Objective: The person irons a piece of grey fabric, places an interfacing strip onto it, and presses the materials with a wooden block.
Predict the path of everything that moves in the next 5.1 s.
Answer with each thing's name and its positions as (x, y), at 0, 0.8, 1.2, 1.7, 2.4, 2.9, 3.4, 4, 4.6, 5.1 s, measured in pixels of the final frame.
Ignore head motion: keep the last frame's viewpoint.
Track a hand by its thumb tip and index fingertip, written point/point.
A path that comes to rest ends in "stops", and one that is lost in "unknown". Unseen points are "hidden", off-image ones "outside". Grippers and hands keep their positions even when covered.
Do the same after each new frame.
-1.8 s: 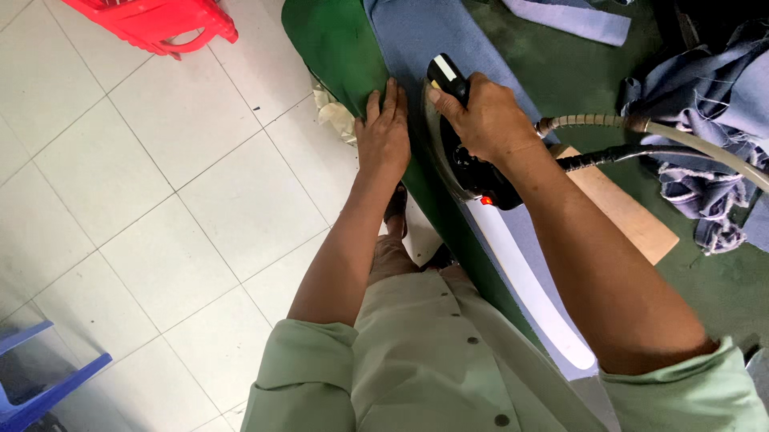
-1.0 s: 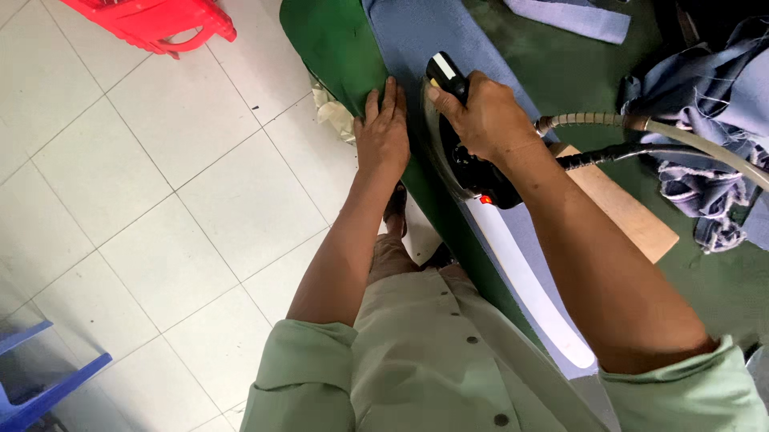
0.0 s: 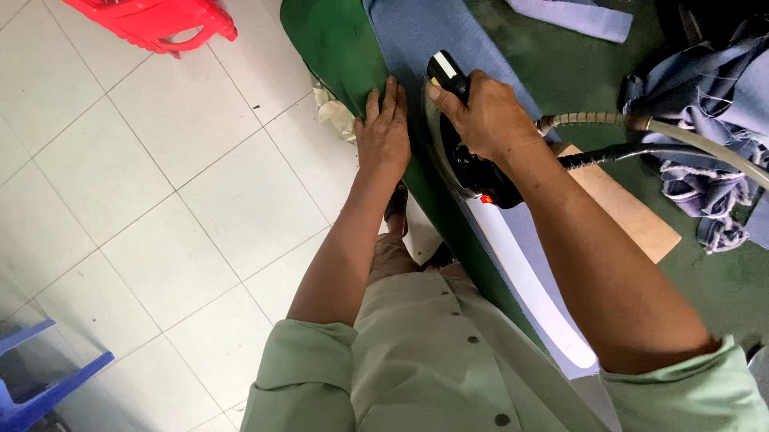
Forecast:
black steam iron: (467, 144) (468, 143) (468, 143) (468, 143) (521, 252) (503, 215) (471, 141) (466, 113) (487, 129) (502, 212)
left hand: (394, 130)/(400, 88) (394, 130)/(399, 87) (395, 128)/(399, 88) (390, 132)/(399, 87) (404, 129)/(415, 101) (411, 130)/(425, 111) (398, 117)/(410, 92) (395, 81)/(402, 31) (413, 76)/(413, 41) (417, 78)/(415, 48)
right hand: (431, 88)/(466, 107) (431, 86)/(464, 105) (431, 87)/(464, 105) (433, 89)/(468, 102) (500, 236)/(533, 225) (487, 196)/(503, 216) (453, 94)/(469, 128) (446, 57)/(463, 101) (466, 75)/(477, 115) (459, 186)/(483, 195)

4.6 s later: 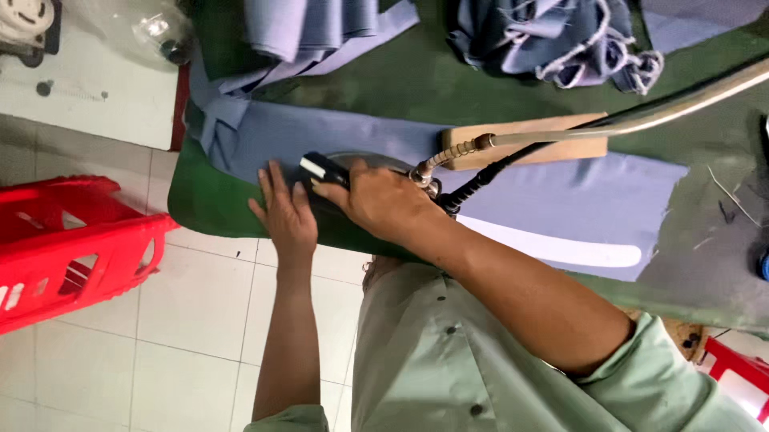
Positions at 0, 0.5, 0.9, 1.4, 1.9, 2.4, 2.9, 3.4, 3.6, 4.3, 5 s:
black steam iron: (375, 194) (447, 231) (393, 210) (350, 186) (358, 184) (415, 218) (519, 246) (530, 248) (529, 249) (391, 194) (366, 179)
wooden block: (526, 142) (526, 142) (526, 142) (526, 142) (526, 142) (526, 142) (530, 137) (375, 206) (365, 209) (244, 166) (238, 167)
left hand: (298, 186)/(275, 163) (301, 186)/(281, 164) (290, 187)/(268, 164) (261, 227)/(238, 213) (243, 228)/(234, 213) (429, 110)/(424, 86) (533, 168)/(565, 111) (389, 232)/(401, 196) (381, 233)/(392, 201) (275, 159)/(232, 133) (252, 156)/(232, 133)
right hand: (320, 184)/(361, 185) (398, 245)/(423, 228) (335, 215)/(372, 203) (302, 195)/(337, 178) (298, 194)/(333, 176) (358, 239)/(390, 216) (457, 264)/(487, 241) (472, 266)/(501, 244) (474, 267)/(500, 243) (330, 214)/(367, 192) (310, 192)/(338, 169)

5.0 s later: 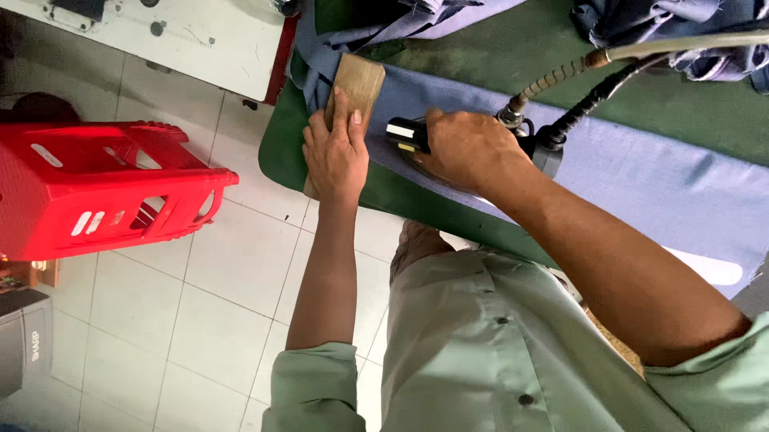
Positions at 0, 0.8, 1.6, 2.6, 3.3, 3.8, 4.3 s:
black steam iron: (471, 151) (481, 174) (471, 153) (485, 208) (469, 185) (466, 173) (462, 162)
right hand: (413, 158)/(441, 138) (439, 177)/(456, 162) (434, 151)/(448, 141) (447, 214)/(461, 202) (431, 188)/(445, 179) (427, 176)/(442, 166) (423, 165)/(439, 156)

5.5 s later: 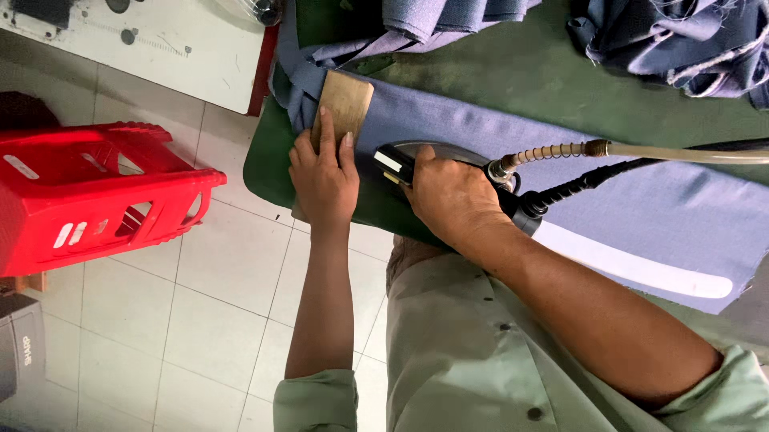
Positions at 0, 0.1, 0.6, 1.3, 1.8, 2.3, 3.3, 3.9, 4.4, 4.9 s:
black steam iron: (454, 184) (455, 183) (475, 196) (608, 273) (653, 287) (623, 279) (476, 216) (460, 189) (465, 189) (467, 192)
wooden block: (332, 144) (335, 143) (340, 142) (429, 188) (461, 204) (378, 152) (361, 137) stops
left hand: (348, 136)/(325, 111) (351, 137)/(326, 110) (350, 135)/(330, 107) (433, 213)/(437, 171) (465, 234)/(503, 212) (403, 169)/(399, 123) (381, 135)/(373, 100) (373, 128)/(370, 100) (377, 130)/(371, 101) (378, 130)/(371, 99)
right hand: (417, 182)/(431, 174) (419, 180)/(431, 173) (452, 186)/(452, 189) (554, 276)/(585, 261) (604, 293)/(627, 275) (559, 287)/(590, 266) (424, 216)/(444, 216) (424, 181)/(431, 181) (420, 187)/(433, 177) (428, 190)/(439, 181)

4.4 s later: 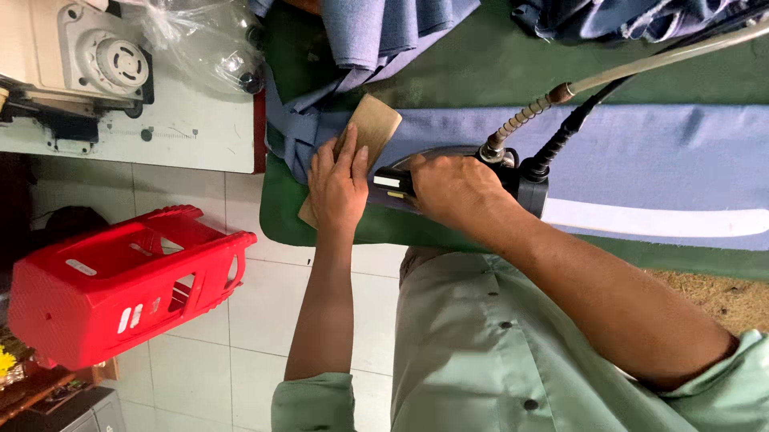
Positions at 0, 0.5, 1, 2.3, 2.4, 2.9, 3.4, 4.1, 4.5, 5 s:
black steam iron: (459, 182) (462, 184) (560, 206) (740, 221) (745, 223) outside (627, 241) (603, 232) (711, 232) (719, 232)
wooden block: (348, 162) (350, 162) (356, 163) (533, 201) (502, 192) (544, 214) (454, 175) (462, 167) (465, 171) (548, 215)
left hand: (366, 150)/(354, 127) (367, 151)/(354, 126) (384, 164)/(357, 124) (548, 230)/(572, 194) (517, 220)/(541, 181) (551, 243)/(587, 211) (470, 194)/(483, 151) (479, 185)/(486, 137) (482, 187)/(486, 142) (565, 246)/(593, 219)
right hand: (417, 191)/(427, 179) (425, 192)/(433, 181) (513, 218)/(532, 200) (724, 190)/(761, 195) (723, 194)/(768, 197) (690, 236)/(733, 223) (558, 269)/(583, 240) (568, 230)/(573, 226) (662, 227)/(692, 218) (682, 214)/(712, 207)

